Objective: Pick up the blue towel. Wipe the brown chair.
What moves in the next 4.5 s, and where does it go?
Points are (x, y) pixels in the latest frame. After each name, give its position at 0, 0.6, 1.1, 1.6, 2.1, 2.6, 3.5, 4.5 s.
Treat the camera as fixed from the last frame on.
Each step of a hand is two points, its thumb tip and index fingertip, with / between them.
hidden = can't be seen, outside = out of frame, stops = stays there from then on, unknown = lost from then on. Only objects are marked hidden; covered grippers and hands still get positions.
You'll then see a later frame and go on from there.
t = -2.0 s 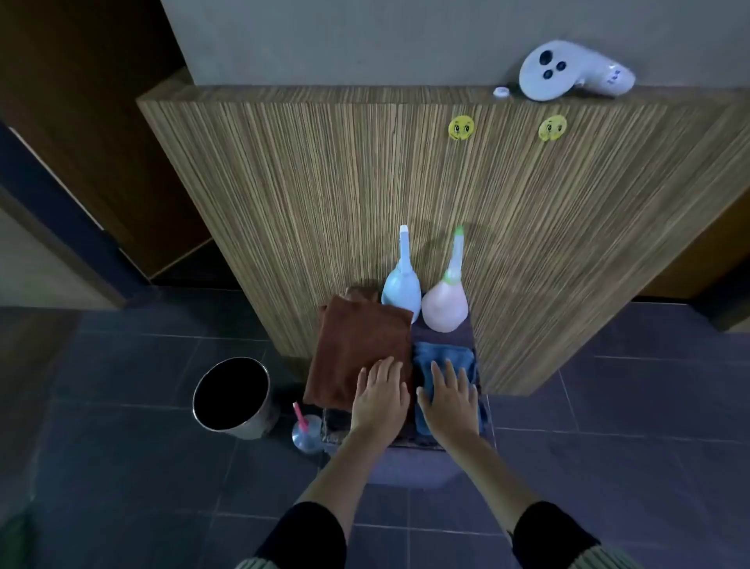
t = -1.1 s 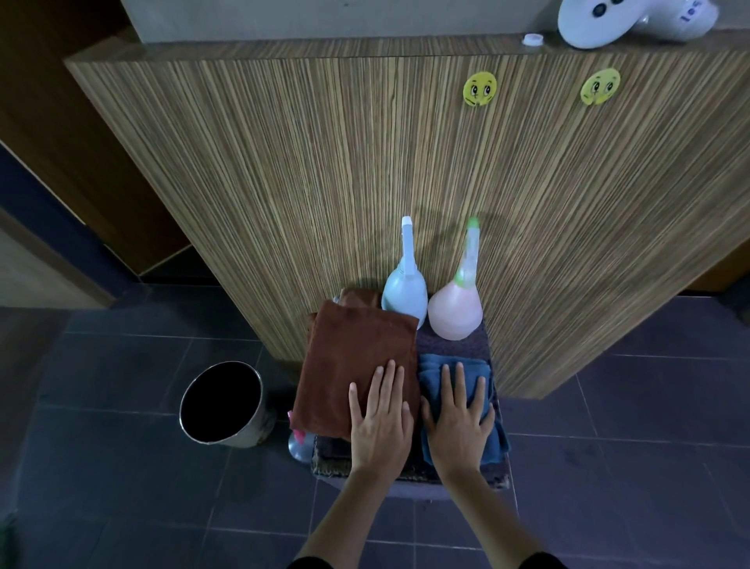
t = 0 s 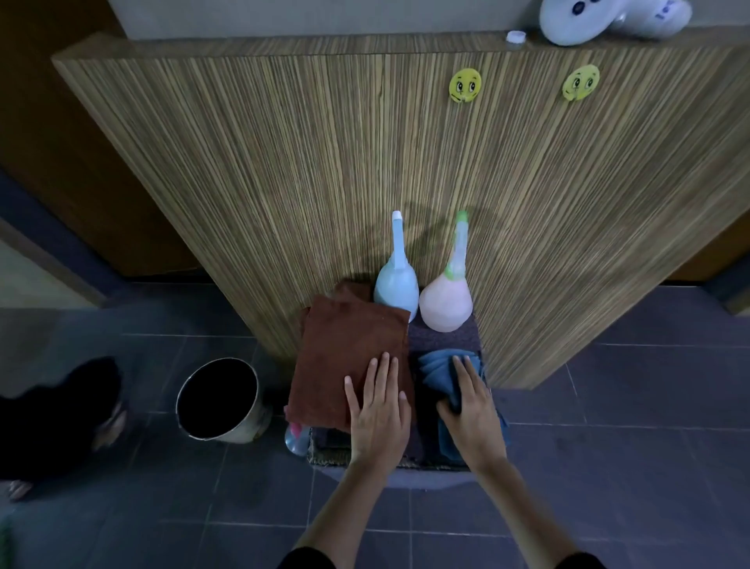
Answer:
blue towel: (458, 402) (519, 423) outside outside hidden hidden hidden hidden
left hand: (401, 396)/(392, 366) (478, 400)/(470, 376) (699, 488)/(654, 483) outside unknown
right hand: (441, 403)/(455, 360) (514, 421)/(521, 376) outside outside unknown

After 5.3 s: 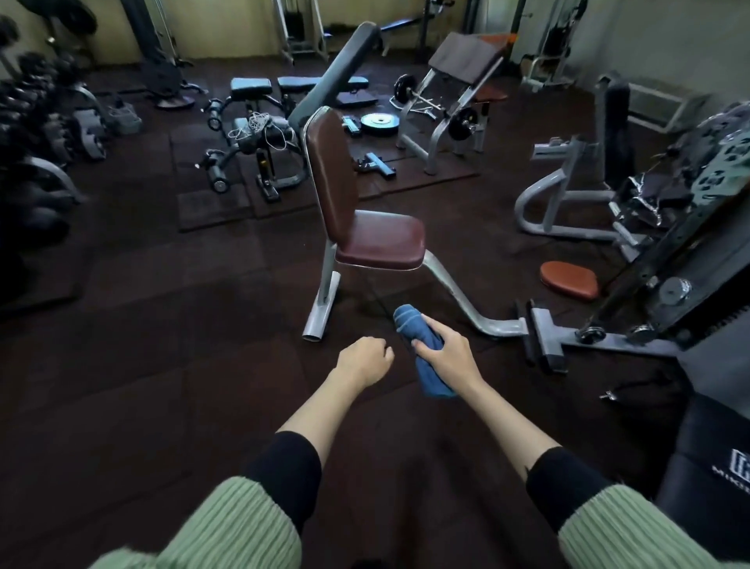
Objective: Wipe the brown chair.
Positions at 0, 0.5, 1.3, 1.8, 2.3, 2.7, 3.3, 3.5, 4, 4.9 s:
blue towel: (425, 350) (427, 260) (422, 203) (400, 209) (386, 234) (383, 233) (376, 223) (369, 221) (371, 223) (372, 232)
left hand: (390, 345)/(379, 354) (401, 255)/(393, 266) (399, 208)/(396, 219) (383, 216)/(380, 223) (375, 243)/(370, 248) (372, 249)/(363, 248) (368, 249)/(358, 247) (367, 248)/(356, 246) (365, 246)/(351, 246) (360, 254)/(345, 255)
right hand: (414, 344)/(419, 316) (420, 253)/(423, 237) (417, 199)/(416, 190) (396, 207)/(388, 197) (382, 242)/(372, 232) (372, 233)/(367, 232) (368, 223)/(364, 222) (359, 223)/(357, 222) (362, 224)/(356, 221) (366, 236)/(358, 235)

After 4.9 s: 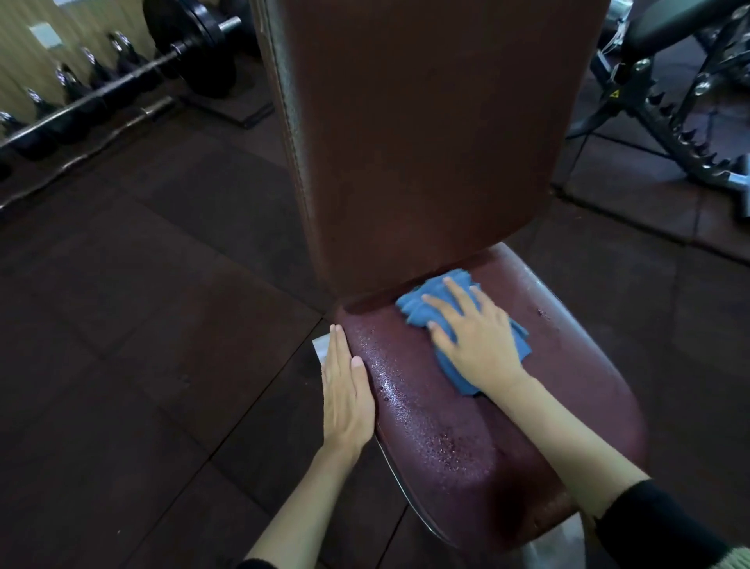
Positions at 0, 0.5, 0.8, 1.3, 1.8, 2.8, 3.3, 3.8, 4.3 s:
blue towel: (462, 330) (415, 393) (457, 390) (494, 374) (556, 315) (493, 445) (510, 467) (510, 489) (556, 475)
left hand: (353, 358)/(336, 325) (349, 386)/(344, 352) (371, 402)/(351, 365) (406, 388)/(384, 348) (436, 367)/(420, 338) (415, 448)/(397, 402) (403, 472)/(389, 418) (404, 478)/(390, 423) (467, 445)/(449, 400)
right hand: (431, 327)/(428, 305) (382, 404)/(380, 371) (425, 386)/(417, 355) (465, 357)/(468, 329) (531, 296)/(539, 274) (460, 439)/(458, 401) (471, 443)/(480, 409) (476, 491)/(463, 448) (522, 468)/(514, 427)

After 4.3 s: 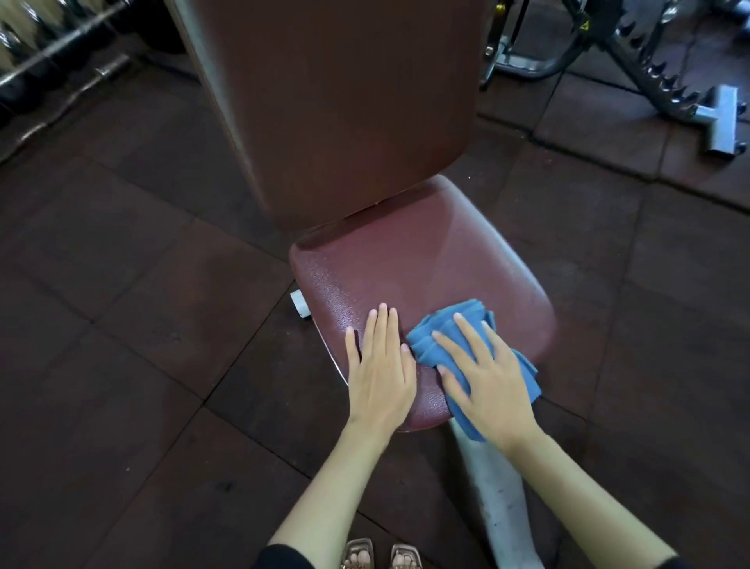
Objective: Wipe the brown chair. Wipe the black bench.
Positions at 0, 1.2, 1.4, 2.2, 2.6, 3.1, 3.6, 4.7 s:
blue towel: (472, 365) (527, 322) (515, 332) (278, 333) outside hidden hidden hidden
left hand: (399, 347)/(388, 315) (420, 333)/(410, 307) (412, 339)/(403, 314) (179, 324)/(197, 307) outside unknown
right hand: (444, 362)/(441, 332) (502, 313)/(515, 284) (493, 324)/(500, 290) (251, 314)/(251, 264) outside unknown

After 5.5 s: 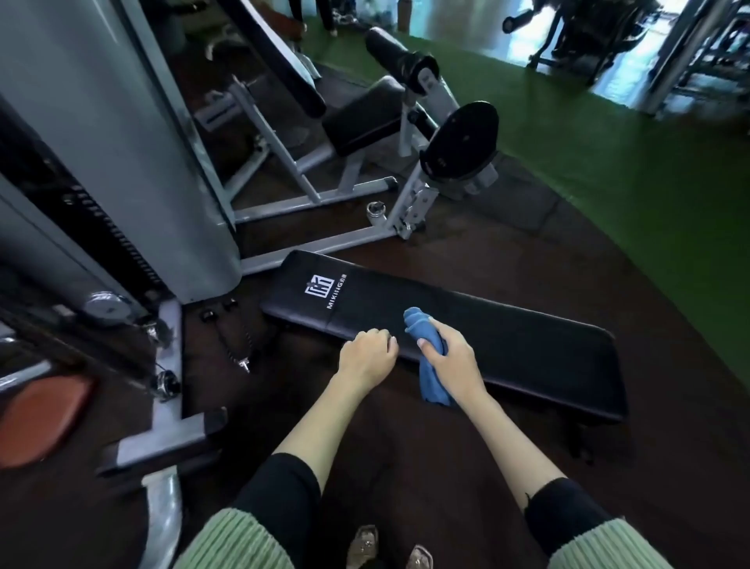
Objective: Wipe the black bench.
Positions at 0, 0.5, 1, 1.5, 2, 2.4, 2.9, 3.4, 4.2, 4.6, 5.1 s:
blue towel: (430, 355) (349, 314) (333, 284) (334, 292) (320, 304) (310, 293) (313, 272) (290, 290) (337, 276) (374, 283) (368, 294)
left hand: (390, 335)/(383, 345) (319, 293)/(316, 303) (293, 267)/(292, 274) (296, 277)/(297, 275) (287, 308)/(286, 305) (280, 308)/(278, 302) (275, 304)/(266, 299) (264, 301)/(256, 296) (306, 280)/(308, 276) (316, 280)/(318, 274) (314, 281)/(317, 273)
right hand: (421, 341)/(425, 320) (343, 300)/(353, 283) (330, 272)/(341, 261) (331, 283)/(340, 274) (307, 306)/(307, 298) (297, 294)/(300, 286) (301, 274)/(302, 268) (281, 295)/(274, 287) (327, 275)/(332, 265) (367, 274)/(377, 270) (360, 289)/(368, 282)

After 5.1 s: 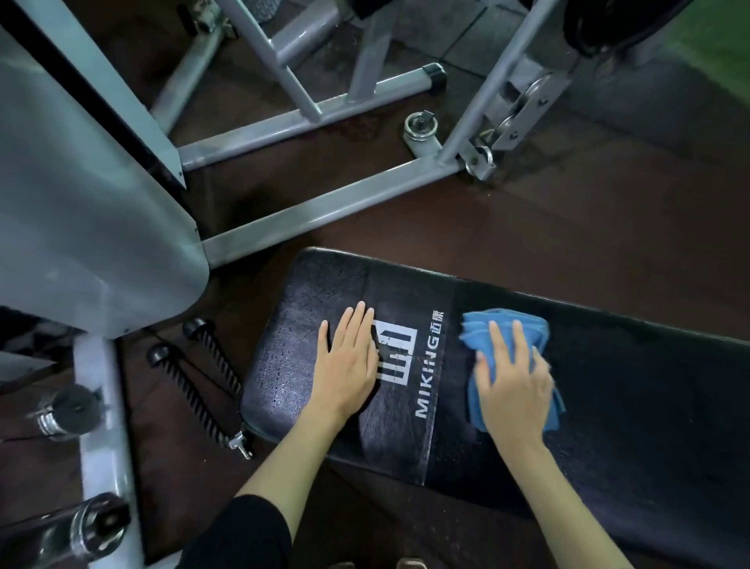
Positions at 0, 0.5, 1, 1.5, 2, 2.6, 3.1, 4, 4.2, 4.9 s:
blue towel: (510, 368) (425, 396) (517, 444) (494, 445) (717, 498) (674, 473) (649, 452) (668, 374) (739, 396) (700, 397)
left hand: (370, 343)/(367, 312) (330, 393)/(333, 359) (374, 415)/(374, 379) (423, 434)/(420, 397) (539, 461)/(528, 421) (551, 450)/(531, 409) (552, 434)/(538, 398) (532, 356)/(522, 327) (534, 357)/(525, 328) (580, 373)/(567, 341)
right hand: (485, 355)/(499, 330) (388, 385)/(415, 357) (486, 433)/(504, 397) (469, 434)/(481, 397) (687, 477)/(704, 451) (640, 450)/(660, 421) (617, 432)/(618, 399) (641, 352)/(643, 333) (712, 365)/(728, 349) (668, 380)/(665, 352)

